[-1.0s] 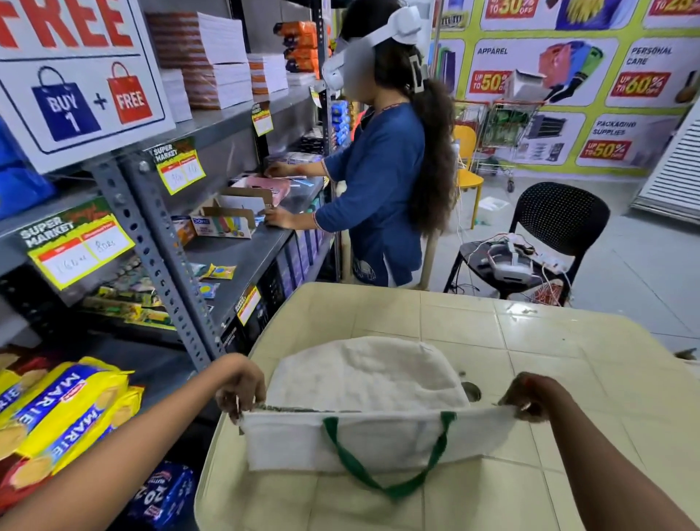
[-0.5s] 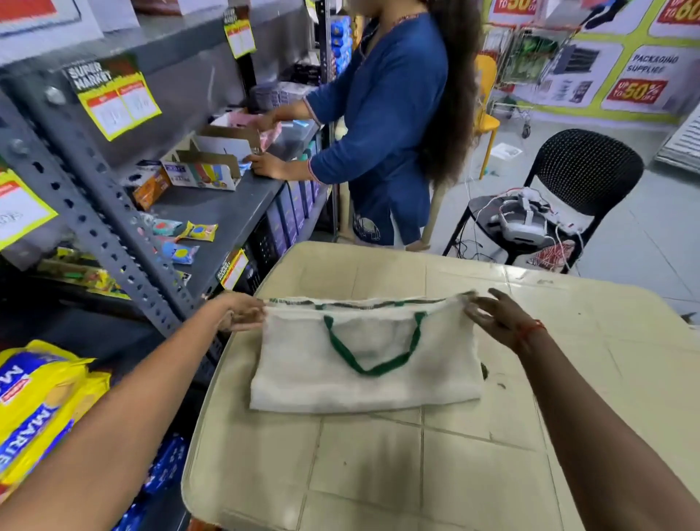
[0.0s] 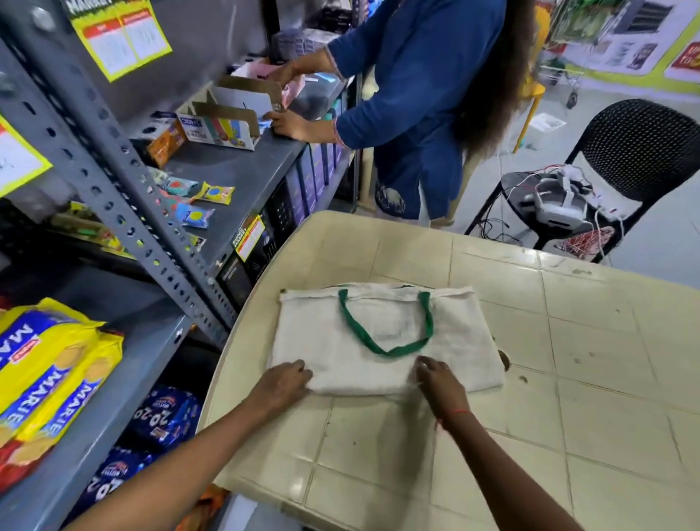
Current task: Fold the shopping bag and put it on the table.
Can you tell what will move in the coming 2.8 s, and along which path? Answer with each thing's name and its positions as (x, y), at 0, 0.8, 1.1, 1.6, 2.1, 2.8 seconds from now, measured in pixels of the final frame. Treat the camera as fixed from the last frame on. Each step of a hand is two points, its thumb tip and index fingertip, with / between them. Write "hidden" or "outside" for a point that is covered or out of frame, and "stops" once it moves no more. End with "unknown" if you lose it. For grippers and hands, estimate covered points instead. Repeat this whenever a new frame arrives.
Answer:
white cloth shopping bag with green handles: (385, 339) (408, 367) (385, 413) (379, 383) (377, 379) (382, 396)
left hand: (307, 391)/(305, 385) (324, 406)/(327, 401) (309, 485)/(302, 481) (344, 322)/(341, 318) (334, 435)/(348, 404) (353, 360)/(347, 361)
right hand: (425, 376)/(420, 360) (392, 498)/(396, 476) (419, 497)/(418, 493) (426, 333)/(440, 336) (398, 435)/(394, 400) (421, 377)/(430, 390)

